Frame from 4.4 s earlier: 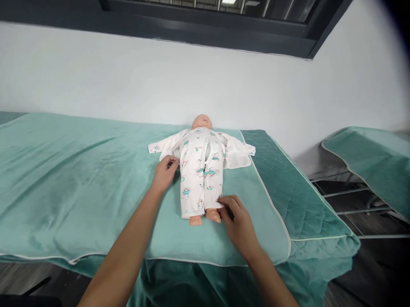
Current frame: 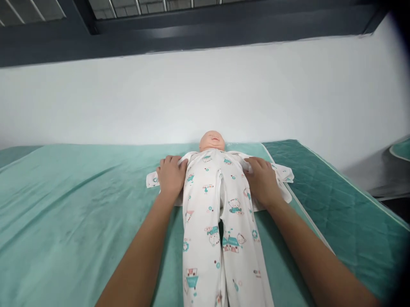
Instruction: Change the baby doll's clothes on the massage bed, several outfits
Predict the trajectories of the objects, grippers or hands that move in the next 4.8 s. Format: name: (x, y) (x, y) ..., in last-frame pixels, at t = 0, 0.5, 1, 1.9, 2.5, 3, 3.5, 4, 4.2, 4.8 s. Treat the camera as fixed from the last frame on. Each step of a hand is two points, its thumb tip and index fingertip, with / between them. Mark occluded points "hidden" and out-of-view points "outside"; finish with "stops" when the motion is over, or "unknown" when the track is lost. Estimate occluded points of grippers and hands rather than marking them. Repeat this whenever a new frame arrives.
white printed baby shirt: (217, 169) (217, 168) (217, 168) (218, 171) (218, 178) (219, 184) (219, 189) stops
white printed baby pants: (220, 225) (220, 225) (215, 220) (227, 222) (227, 230) (227, 229) (225, 231) (225, 261) (229, 259) (233, 253)
left hand: (185, 161)/(181, 160) (185, 189)/(186, 192) (193, 197)/(197, 200) (196, 213)/(198, 216) (189, 231)/(190, 238) (183, 176)/(182, 186) (193, 295)/(194, 296) outside outside outside
right hand: (246, 169)/(245, 160) (248, 199)/(244, 204) unknown

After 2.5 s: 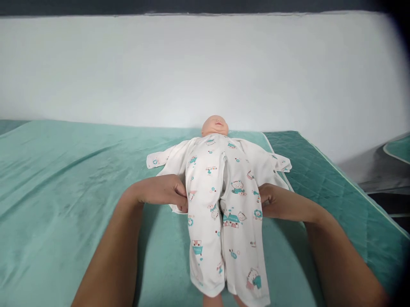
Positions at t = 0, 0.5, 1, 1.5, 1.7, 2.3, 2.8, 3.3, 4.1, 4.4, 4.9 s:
white printed baby shirt: (218, 160) (218, 165) (219, 170) (219, 170) (219, 170) (219, 170) (221, 170) (219, 166) (219, 163) (222, 167) (217, 168)
white printed baby pants: (224, 208) (223, 208) (222, 209) (222, 233) (225, 232) (230, 226) (221, 228) stops
left hand: (187, 208)/(188, 214) (183, 157)/(181, 167) (189, 261)/(189, 262) outside outside outside (170, 209)/(177, 198) (180, 212)/(186, 211) (177, 181)/(180, 176) (208, 195)/(214, 196) (207, 133)/(206, 138)
right hand: (249, 215)/(243, 221) (262, 203)/(257, 202) (230, 290)/(220, 283) outside outside/(262, 303) outside (275, 220)/(264, 209) (252, 216)/(246, 216) (278, 178)/(283, 182) (250, 209)/(246, 210) (215, 136)/(226, 143)

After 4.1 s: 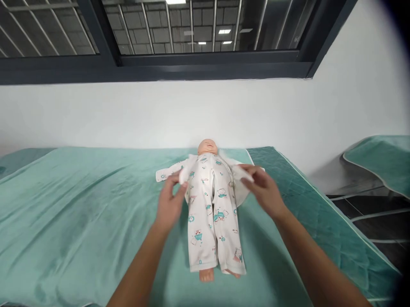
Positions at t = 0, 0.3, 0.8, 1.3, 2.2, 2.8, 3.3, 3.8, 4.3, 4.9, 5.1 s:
left hand: (184, 185)/(186, 182) (204, 192)/(208, 194) (202, 153)/(202, 156) (202, 155)/(201, 158) (207, 153)/(209, 153) (208, 153)/(209, 152) (209, 156)/(208, 151) (207, 159)/(208, 162) (212, 161)/(212, 163) (212, 166)/(212, 165) (212, 166)/(210, 165)
right hand: (244, 179)/(248, 182) (228, 198)/(227, 200) (208, 155)/(216, 159) (216, 159)/(224, 163) (212, 152)/(209, 153) (210, 156)/(209, 155) (209, 158)/(210, 155) (214, 163)/(218, 166) (216, 166)/(216, 170) (215, 166)/(214, 166) (213, 168)/(213, 167)

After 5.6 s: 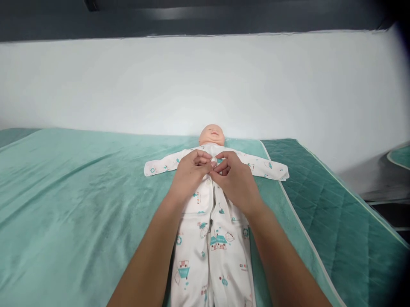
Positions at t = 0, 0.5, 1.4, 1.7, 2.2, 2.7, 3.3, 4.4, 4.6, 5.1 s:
left hand: (218, 163)/(212, 159) (215, 163)/(205, 162) (210, 168)/(200, 162) (211, 165)/(199, 161) (215, 174)/(212, 175) (216, 183)/(214, 186) (216, 183)/(214, 182) (216, 185)/(211, 183) (212, 186)/(212, 181) (206, 189)/(210, 180)
right hand: (212, 170)/(215, 159) (210, 175)/(211, 162) (217, 170)/(214, 161) (217, 173)/(212, 159) (219, 179)/(228, 180) (228, 186)/(236, 194) (221, 180)/(225, 194) (221, 173)/(218, 182) (220, 176)/(218, 184) (218, 178)/(217, 188)

